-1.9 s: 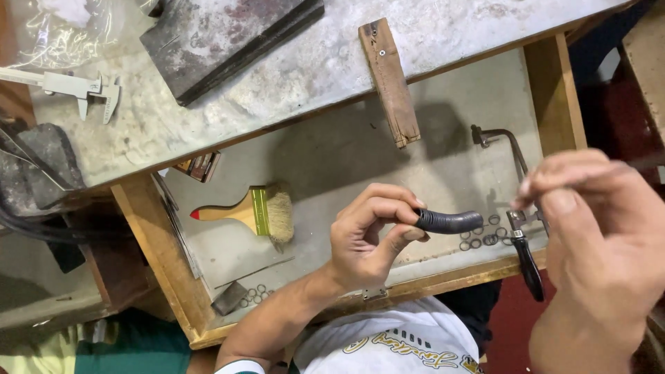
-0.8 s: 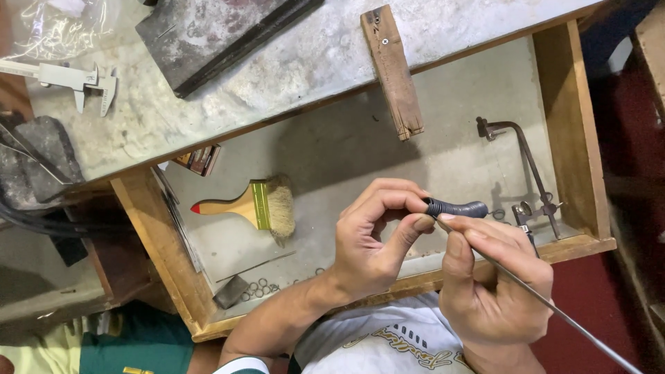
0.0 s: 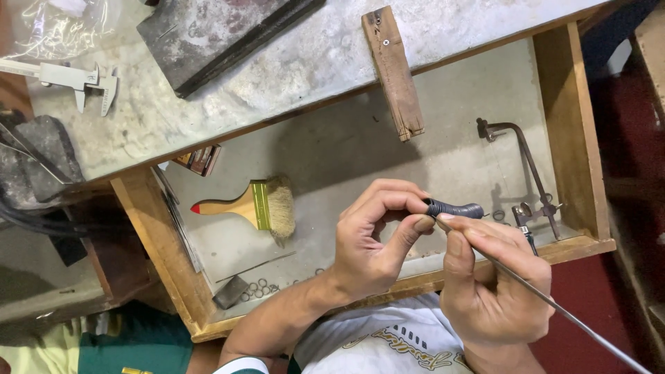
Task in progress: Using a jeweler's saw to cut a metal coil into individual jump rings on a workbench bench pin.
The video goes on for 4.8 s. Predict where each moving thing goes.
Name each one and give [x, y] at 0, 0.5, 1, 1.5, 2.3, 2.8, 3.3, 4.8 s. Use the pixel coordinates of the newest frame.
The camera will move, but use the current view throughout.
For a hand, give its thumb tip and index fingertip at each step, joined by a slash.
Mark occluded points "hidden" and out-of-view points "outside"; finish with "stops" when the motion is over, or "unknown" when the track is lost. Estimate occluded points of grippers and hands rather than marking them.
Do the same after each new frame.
dark metal wire coil: [454, 210] [454, 210] [457, 211] [456, 212] [449, 215] [443, 232] [429, 249] [435, 264]
long pointed steel rod: [542, 297] [542, 296] [546, 296] [546, 297] [585, 265] outside [482, 23] [482, 23]
left hand: [426, 218]/[425, 210] [427, 218]/[426, 209] [429, 220]/[428, 211] [426, 219]/[427, 210] [424, 216]/[423, 209] [414, 227]/[416, 220] [410, 237]/[412, 234] [412, 247]/[419, 242]
right hand: [456, 237]/[480, 238] [457, 234]/[479, 235] [461, 235]/[482, 238] [458, 236]/[482, 237] [513, 228]/[518, 229] [500, 17]/[507, 30] [424, 271]/[451, 233] [422, 266]/[446, 248]

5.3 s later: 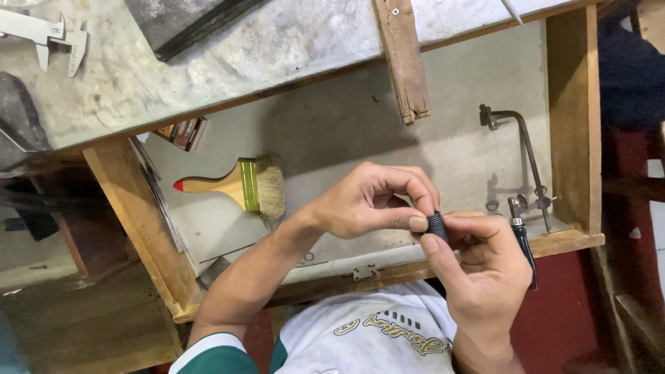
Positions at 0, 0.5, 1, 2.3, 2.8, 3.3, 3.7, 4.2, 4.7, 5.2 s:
dark metal wire coil: [437, 230] [437, 230] [435, 265] [423, 166] [409, 136] stops
left hand: [422, 224]/[428, 217] [423, 225]/[429, 218] [413, 242]/[420, 238] [410, 159]/[425, 147] [402, 138]/[402, 110] [406, 130]/[403, 105] [401, 130]/[401, 111] [406, 131]/[401, 111] [401, 132]/[398, 117] [399, 133]/[396, 120]
right hand: [429, 238]/[451, 225] [427, 238]/[449, 224] [417, 262]/[447, 247] [420, 178]/[420, 156] [418, 142]/[426, 138] [423, 128]/[428, 129] [421, 125]/[426, 130] [421, 128]/[427, 131] [420, 124]/[426, 130] [417, 128]/[419, 131]

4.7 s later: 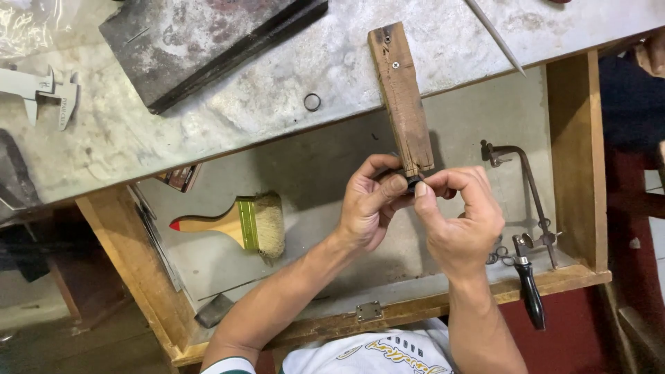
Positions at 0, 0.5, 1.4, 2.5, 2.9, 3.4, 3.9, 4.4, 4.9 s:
right hand: [422, 177]/[428, 184] [420, 180]/[422, 184] [418, 179]/[424, 184] [422, 179]/[430, 177] [416, 185]/[428, 181] [413, 183]/[425, 181] [416, 181]/[430, 181] [502, 254]/[527, 248] [524, 281]/[538, 273]

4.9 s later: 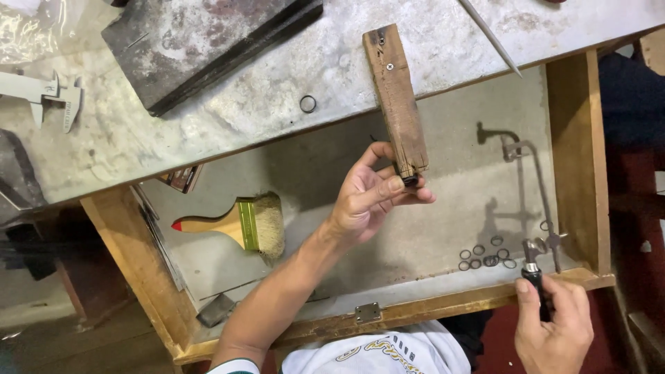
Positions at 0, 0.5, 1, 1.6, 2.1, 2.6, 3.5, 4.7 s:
black-handled jeweler's saw: [535, 218] [454, 170] [447, 168] [427, 191] [417, 194] stops
right hand: [524, 283]/[539, 275] [435, 227]/[434, 209] [435, 215]/[436, 195] [410, 241]/[426, 215] [414, 253]/[415, 232] [415, 248]/[419, 228] [417, 257]/[429, 229] [416, 255]/[429, 226]

